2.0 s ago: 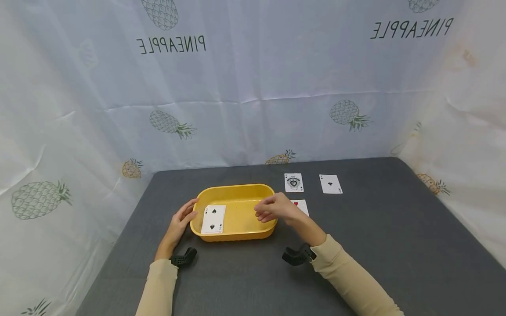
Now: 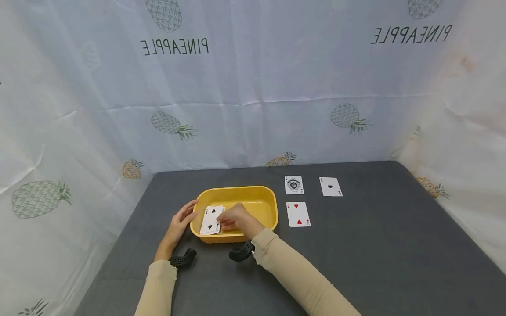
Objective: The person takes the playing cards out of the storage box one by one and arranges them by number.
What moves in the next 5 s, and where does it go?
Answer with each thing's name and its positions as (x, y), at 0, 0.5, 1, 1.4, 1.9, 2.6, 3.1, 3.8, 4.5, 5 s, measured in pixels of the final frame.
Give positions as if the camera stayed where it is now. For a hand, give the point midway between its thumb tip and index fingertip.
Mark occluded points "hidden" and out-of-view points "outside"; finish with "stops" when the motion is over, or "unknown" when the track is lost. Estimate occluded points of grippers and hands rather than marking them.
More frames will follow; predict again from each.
two of spades playing card: (212, 219) (215, 218) (214, 219) (214, 217) (227, 211) (248, 204) (269, 203) (292, 202) (310, 201) (324, 206)
right hand: (217, 221) (221, 223) (220, 223) (221, 219) (234, 213) (257, 207) (279, 205) (303, 205) (321, 204) (334, 210)

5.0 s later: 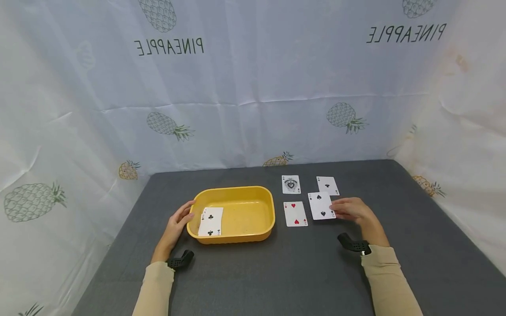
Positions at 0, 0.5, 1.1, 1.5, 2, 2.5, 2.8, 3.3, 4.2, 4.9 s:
two of spades playing card: (321, 205) (334, 211) stops
right hand: (331, 209) (345, 216) (349, 218) (348, 216) (326, 205) (289, 207) (269, 211) (242, 219) (225, 226) (219, 224)

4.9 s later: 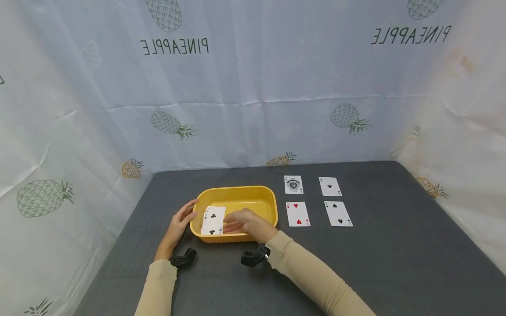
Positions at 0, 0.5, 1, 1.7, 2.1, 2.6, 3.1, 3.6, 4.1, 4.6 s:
two of clubs playing card: (213, 220) (210, 221) (211, 220) (217, 215) (225, 207) (246, 202) (274, 195) (300, 194) (326, 195) (343, 197)
right hand: (222, 223) (215, 223) (216, 224) (224, 219) (233, 210) (255, 205) (285, 198) (312, 197) (339, 197) (359, 202)

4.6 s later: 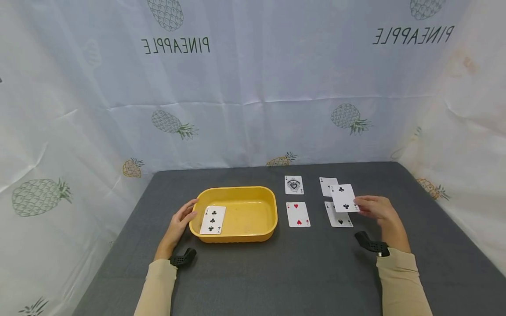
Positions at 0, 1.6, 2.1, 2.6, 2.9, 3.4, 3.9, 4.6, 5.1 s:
two of clubs playing card: (344, 197) (373, 211) stops
right hand: (359, 203) (388, 217) (394, 219) (400, 214) (386, 208) (345, 197) (303, 206) (258, 216) (235, 218)

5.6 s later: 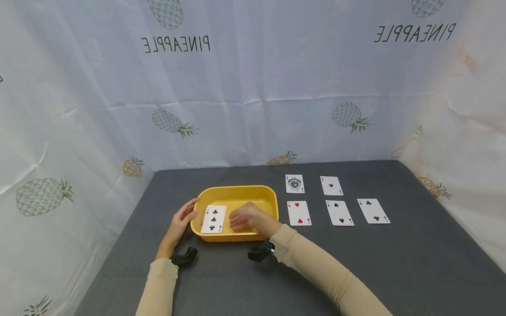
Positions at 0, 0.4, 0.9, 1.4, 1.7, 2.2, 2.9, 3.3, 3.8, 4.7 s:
three of clubs playing card: (213, 219) (213, 219) (212, 218) (215, 216) (216, 217) (219, 213) (229, 210) (239, 213) (257, 219) (294, 226)
right hand: (227, 220) (220, 221) (216, 222) (220, 221) (222, 220) (225, 218) (236, 214) (248, 217) (267, 226) (303, 231)

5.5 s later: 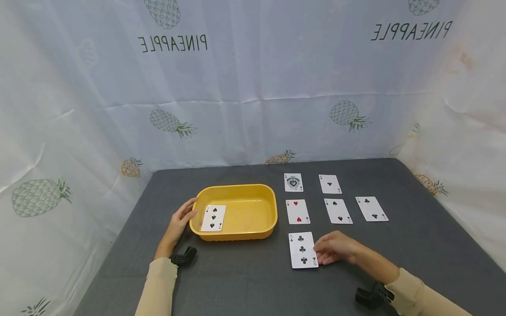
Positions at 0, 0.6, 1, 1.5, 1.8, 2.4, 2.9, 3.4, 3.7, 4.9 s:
right hand: (314, 255) (316, 260) (317, 256) (301, 236) (290, 227) (264, 212) (246, 214) (232, 221) (227, 220) (215, 220)

